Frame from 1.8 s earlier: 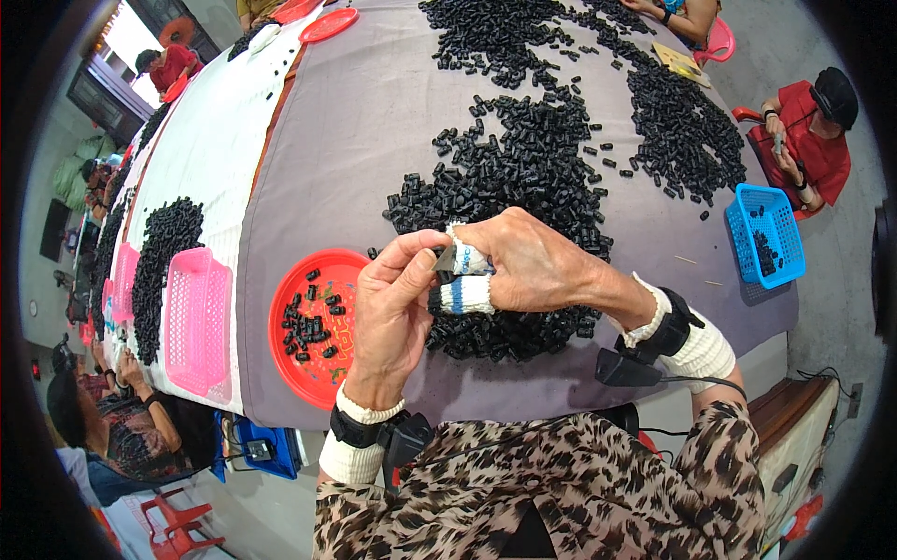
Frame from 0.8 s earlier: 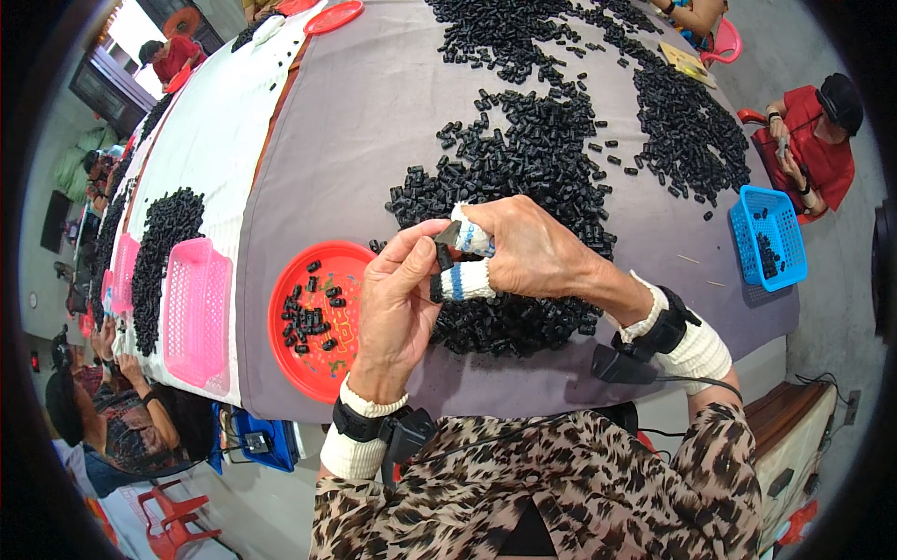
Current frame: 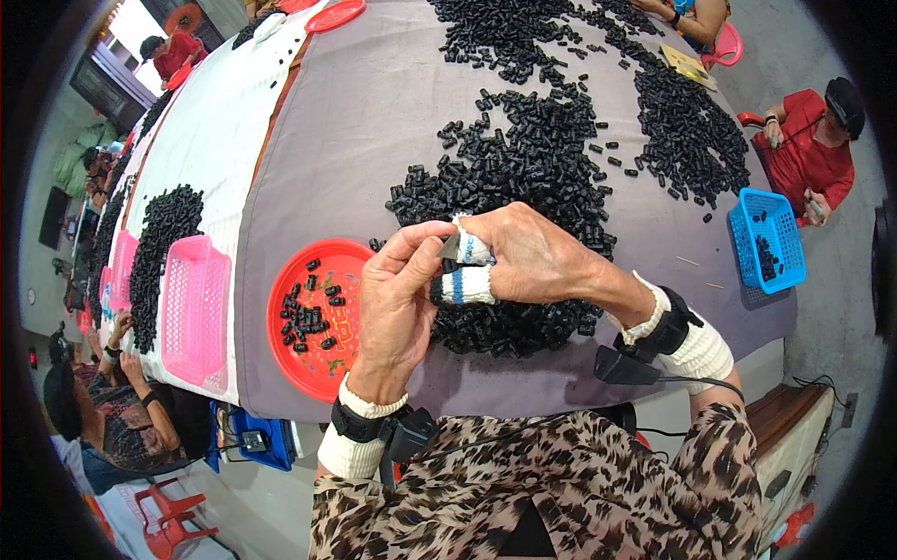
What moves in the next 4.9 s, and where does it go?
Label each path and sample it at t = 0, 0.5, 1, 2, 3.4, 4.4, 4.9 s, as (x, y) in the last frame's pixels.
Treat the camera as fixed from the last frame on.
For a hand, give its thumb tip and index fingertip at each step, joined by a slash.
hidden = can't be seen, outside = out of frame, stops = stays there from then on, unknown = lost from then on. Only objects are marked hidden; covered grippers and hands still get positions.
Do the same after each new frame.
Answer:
small black cylindrical part: (448, 263) (447, 262) (445, 266) (432, 252) (439, 262) (440, 268) (443, 270)
right hand: (452, 284)/(473, 257) (453, 285)/(476, 256) (449, 288)/(470, 261) (442, 284)/(465, 253) (444, 284)/(464, 257) (445, 301)/(467, 264) (448, 294)/(467, 264)

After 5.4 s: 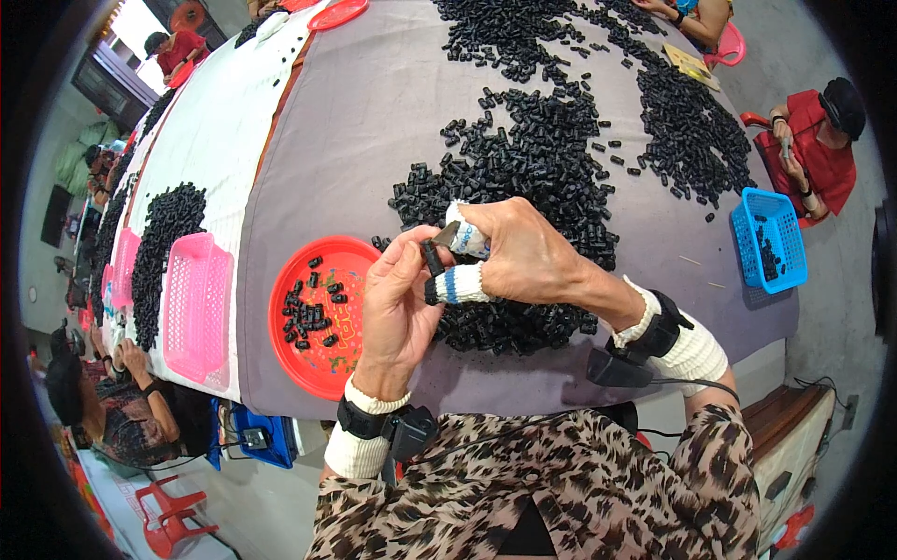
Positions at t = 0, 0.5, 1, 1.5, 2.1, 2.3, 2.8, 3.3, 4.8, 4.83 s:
small metal trimming knife: (448, 234) (446, 232) (440, 242) (445, 236) (441, 242) (441, 243) (442, 244) (442, 261) (479, 218) (480, 220)
small black cylindrical part: (432, 258) (434, 255) (436, 263) (433, 260) (436, 265) (437, 266) (438, 264) (434, 266) (348, 298) (345, 299)
left hand: (406, 245)/(428, 227) (417, 245)/(428, 230) (413, 247)/(431, 232) (409, 249)/(425, 231) (411, 247)/(429, 232) (416, 246)/(433, 232) (415, 246)/(432, 230) (415, 247)/(436, 236) (336, 293)/(348, 280) (334, 294)/(342, 281)
right hand: (440, 283)/(457, 252) (441, 278)/(461, 249) (445, 284)/(461, 257) (438, 286)/(457, 260) (444, 295)/(461, 266) (443, 296)/(465, 265) (444, 297)/(464, 264) (449, 289)/(468, 258) (474, 249)/(492, 246) (477, 248)/(494, 245)

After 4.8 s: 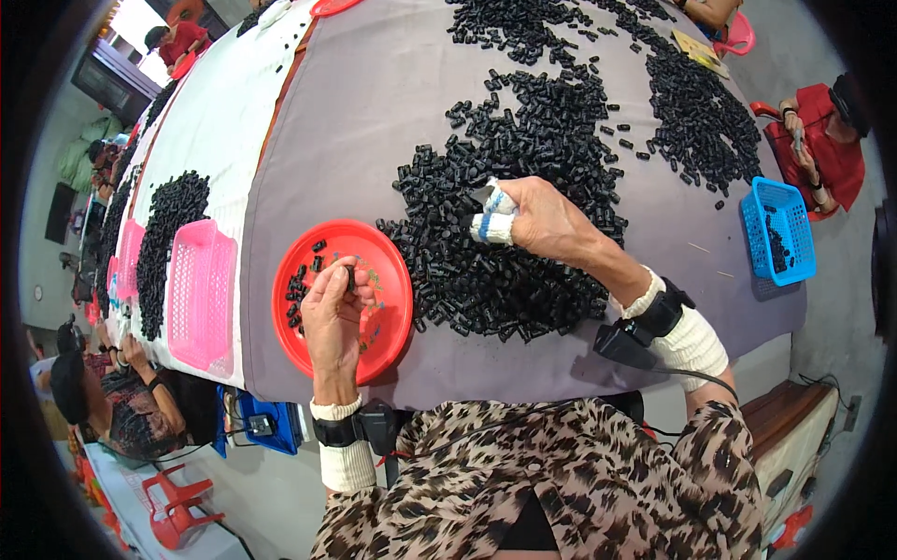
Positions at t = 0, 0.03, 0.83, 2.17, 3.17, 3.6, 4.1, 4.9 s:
small metal trimming knife: (484, 195) (484, 197) (534, 191) (470, 194) (453, 200) (437, 206) (438, 214) (446, 227)
small black cylindrical part: hidden hidden hidden (417, 217) (421, 225) (427, 230) (434, 236) (443, 245)
left hand: (338, 272)/(350, 259) (336, 273)/(345, 260) (489, 236)/(486, 226) (391, 204)/(406, 188) (402, 226)/(411, 193) (407, 229)/(418, 195) (412, 227)/(424, 196) (423, 237)/(433, 207)
right hand: (478, 226)/(497, 223) (481, 225)/(499, 223) (534, 220)/(542, 225) (430, 235)/(445, 204) (431, 247)/(463, 215) (434, 261)/(452, 226) (435, 263)/(461, 229) (448, 270)/(469, 243)

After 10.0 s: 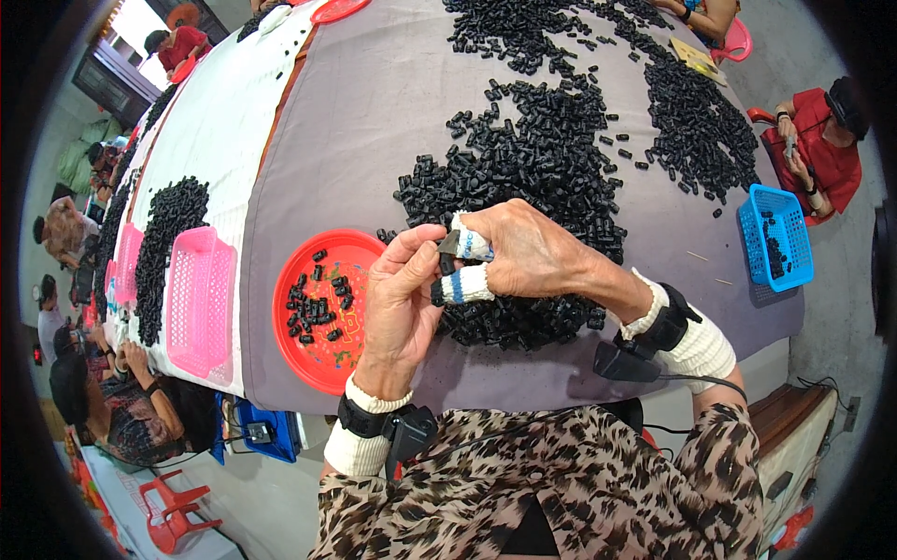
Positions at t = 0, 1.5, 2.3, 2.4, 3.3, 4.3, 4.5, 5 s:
small metal trimming knife: (451, 242) (451, 245) (451, 233) (459, 222) (536, 216) (477, 177) (486, 179) (501, 187)
small black cylindrical part: (447, 262) (445, 263) (433, 245) (411, 248) hidden hidden hidden hidden
left hand: (424, 246)/(435, 229) (426, 244)/(434, 227) (432, 252)/(430, 224) (411, 256)/(410, 234) (485, 271)/(484, 263) (415, 217)/(425, 195) (427, 213)/(433, 197) (422, 204)/(444, 190)
right hand: (468, 277)/(476, 256) (450, 282)/(473, 253) (446, 277)/(468, 247) (450, 267)/(473, 242) (534, 245)/(546, 246) (454, 208)/(441, 178) (461, 220)/(453, 193) (473, 218)/(469, 193)

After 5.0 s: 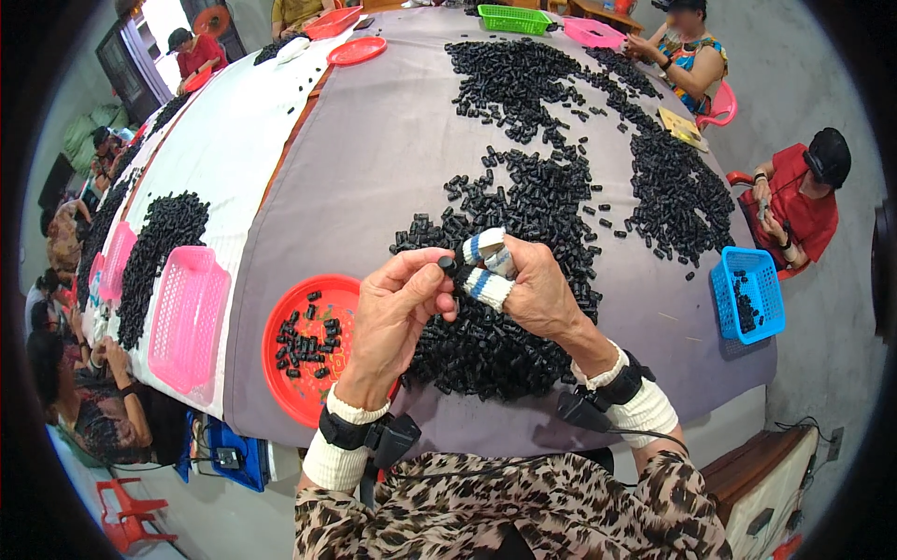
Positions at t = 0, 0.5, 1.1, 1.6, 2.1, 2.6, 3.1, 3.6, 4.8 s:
small metal trimming knife: (493, 255) (477, 264) (464, 275) (459, 279) (457, 282) (453, 298) (457, 281) (453, 286) (465, 256)
small black cylindrical part: (447, 265) (437, 278) (448, 291) (449, 294) (450, 297) (448, 302) (449, 299) (446, 301) (334, 329)
left hand: (426, 264)/(445, 253) (418, 264)/(441, 250) (427, 276)/(448, 263) (429, 276)/(448, 264) (433, 277)/(451, 268) (439, 286)/(453, 276) (433, 281)/(450, 272) (430, 281)/(444, 270) (317, 325)/(315, 308)
right hand: (467, 279)/(466, 258) (462, 296)/(471, 284) (454, 321)/(476, 297) (451, 323)/(472, 298) (451, 324)/(470, 300) (471, 317)/(481, 301) (450, 327)/(468, 303) (449, 322)/(467, 299) (447, 294)/(466, 298)

